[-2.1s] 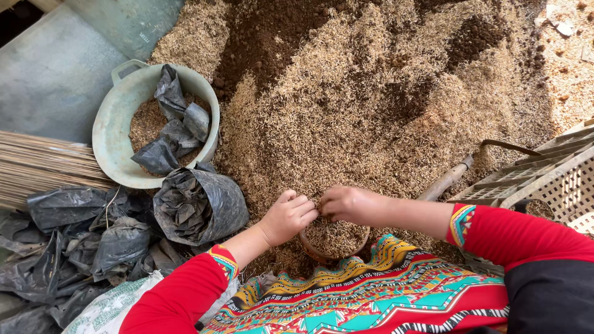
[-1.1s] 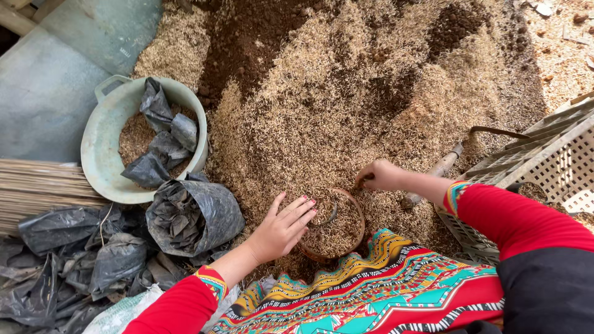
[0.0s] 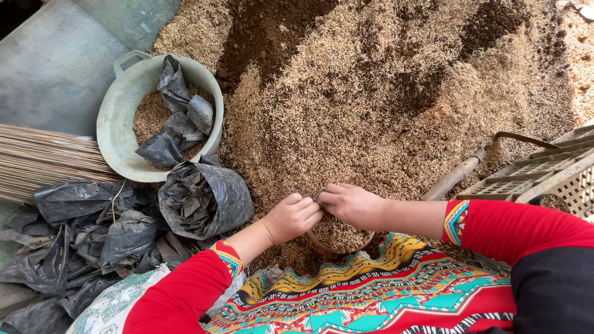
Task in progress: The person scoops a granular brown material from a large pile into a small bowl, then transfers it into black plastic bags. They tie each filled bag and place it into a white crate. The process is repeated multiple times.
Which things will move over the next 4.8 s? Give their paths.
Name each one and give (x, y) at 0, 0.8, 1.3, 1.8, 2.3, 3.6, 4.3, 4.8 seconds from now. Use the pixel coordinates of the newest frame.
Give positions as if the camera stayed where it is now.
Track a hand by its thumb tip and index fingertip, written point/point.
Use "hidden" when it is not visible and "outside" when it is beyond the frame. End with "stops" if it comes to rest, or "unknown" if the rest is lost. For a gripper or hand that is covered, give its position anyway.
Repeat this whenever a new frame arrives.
small black plastic seedling bag: (321, 210) (329, 206) (331, 204) (332, 210) (334, 211) (334, 207) (328, 212) (330, 204)
left hand: (312, 220)/(316, 215) (328, 194)/(331, 190) (329, 194)/(332, 191) (323, 197)/(313, 202) (324, 193)/(316, 199) (321, 219)/(327, 198) (317, 223)/(326, 210) (314, 199)/(320, 191)
right hand: (340, 216)/(331, 209) (345, 214)/(335, 209) (354, 229)/(330, 221) (346, 211)/(331, 204) (346, 206)/(333, 203) (348, 203)/(329, 197) (352, 220)/(328, 211) (340, 192)/(331, 186)

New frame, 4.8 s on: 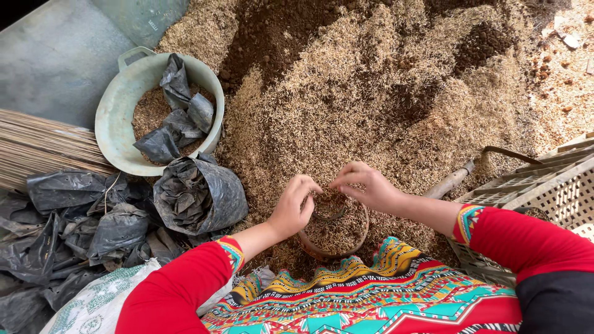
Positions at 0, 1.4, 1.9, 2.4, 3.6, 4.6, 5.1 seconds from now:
small black plastic seedling bag: (328, 204) (329, 205) (327, 205) (356, 188) (514, 190) (522, 199) hidden
left hand: (312, 198)/(318, 190) (316, 193)/(312, 198) (318, 191)/(305, 205) (356, 172)/(344, 181) (379, 218)/(380, 218) (365, 221)/(362, 222) (216, 198)/(215, 196)
right hand: (338, 192)/(330, 186) (333, 197)/(325, 191) (336, 191)/(342, 186) (365, 173)/(366, 177) (530, 181)/(529, 179) (539, 199)/(543, 184) (470, 185)/(455, 173)

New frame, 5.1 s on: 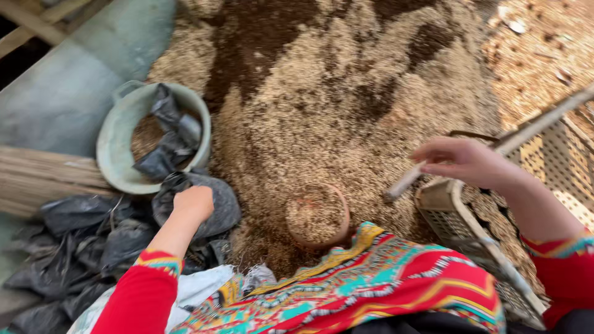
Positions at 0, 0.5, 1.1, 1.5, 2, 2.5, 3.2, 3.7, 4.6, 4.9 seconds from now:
small black plastic seedling bag: hidden hidden (268, 167) (272, 162) (279, 166) (290, 176) (282, 175) (287, 183) (287, 171) (294, 181)
left hand: (206, 202)/(207, 200) (188, 203)/(189, 203) (261, 172)/(255, 160) (257, 172)/(267, 157) (280, 180)/(277, 155) (279, 181)/(276, 175) (272, 169)/(270, 172) (283, 171)/(274, 180) (276, 175)/(272, 169) (280, 186)/(280, 178)
right hand: (423, 168)/(412, 159) (293, 233)/(290, 227) (279, 165)/(277, 163) (294, 170)/(288, 157) (291, 172)/(297, 159) (296, 164)/(293, 163) (295, 168)/(288, 157) (289, 181)/(286, 175) (293, 178)/(304, 164) (303, 172)/(312, 160)

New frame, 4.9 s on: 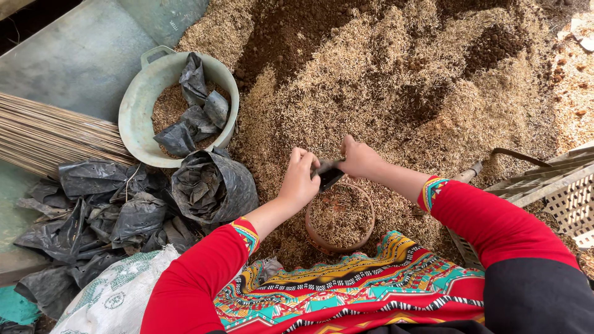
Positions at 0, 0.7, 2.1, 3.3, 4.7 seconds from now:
small black plastic seedling bag: (328, 173) (306, 166) (342, 204) (343, 207) (337, 205)
left hand: (314, 178)/(315, 169) (293, 170)/(299, 156) (324, 202)/(340, 190) (325, 206)/(340, 191) (323, 200)/(332, 190)
right hand: (337, 165)/(347, 154) (320, 186)/(315, 185) (356, 154)/(357, 148) (369, 149)/(370, 133) (368, 142)/(375, 148)

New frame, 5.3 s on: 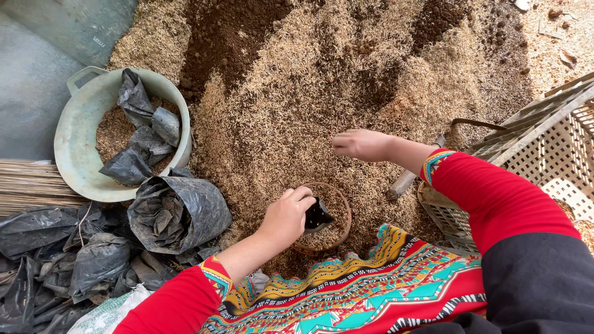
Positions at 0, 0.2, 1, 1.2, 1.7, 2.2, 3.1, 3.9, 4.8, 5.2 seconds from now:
small black plastic seedling bag: (316, 215) (316, 215) (317, 217) (317, 211) (317, 211) (315, 211) (316, 205) (311, 203) (327, 204) (326, 205)
left hand: (301, 213)/(312, 204) (297, 216)/(310, 203) (295, 214)/(311, 199) (296, 218)/(311, 200) (301, 214)/(311, 201) (298, 214)/(312, 192) (299, 208)/(309, 188) (305, 207)/(306, 206) (307, 210)/(321, 190) (307, 205)/(320, 189)
right hand: (341, 154)/(337, 153) (393, 107)/(397, 112) (323, 145)/(331, 145) (308, 165)/(310, 150) (313, 135)/(323, 134) (321, 179)/(325, 163) (323, 179)/(320, 157) (325, 207)/(305, 192) (326, 169)/(336, 148) (321, 168)/(319, 166)

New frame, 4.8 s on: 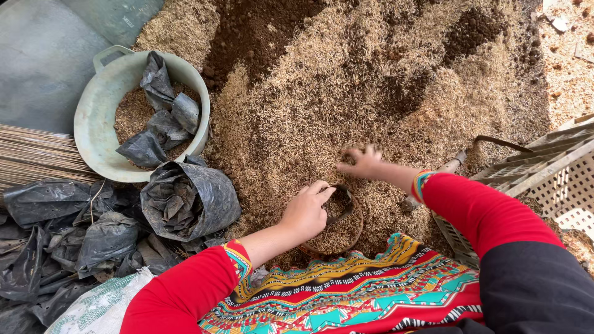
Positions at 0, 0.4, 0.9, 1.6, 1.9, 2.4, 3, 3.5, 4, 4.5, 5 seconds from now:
small black plastic seedling bag: (338, 205) (336, 206) (325, 204) (333, 204) (332, 205) (328, 205) (329, 213) (332, 201) (329, 206) stops
left hand: (318, 209)/(333, 190) (318, 204)/(332, 189) (315, 200)/(321, 193) (342, 223)/(346, 207) (330, 209)/(330, 201) (322, 206)/(323, 191) (316, 212)/(326, 189) (329, 225)/(330, 205) (321, 227)/(332, 216) (312, 219)/(319, 212) (311, 227)/(320, 219)
right hand: (338, 171)/(350, 152) (334, 169)/(332, 167) (340, 209)/(330, 194) (319, 167)/(321, 149) (327, 180)/(316, 169) (327, 201)/(315, 177) (344, 209)/(330, 203) (360, 181)/(373, 179) (340, 180)/(342, 178) (332, 202)/(316, 188) (333, 209)/(322, 200)

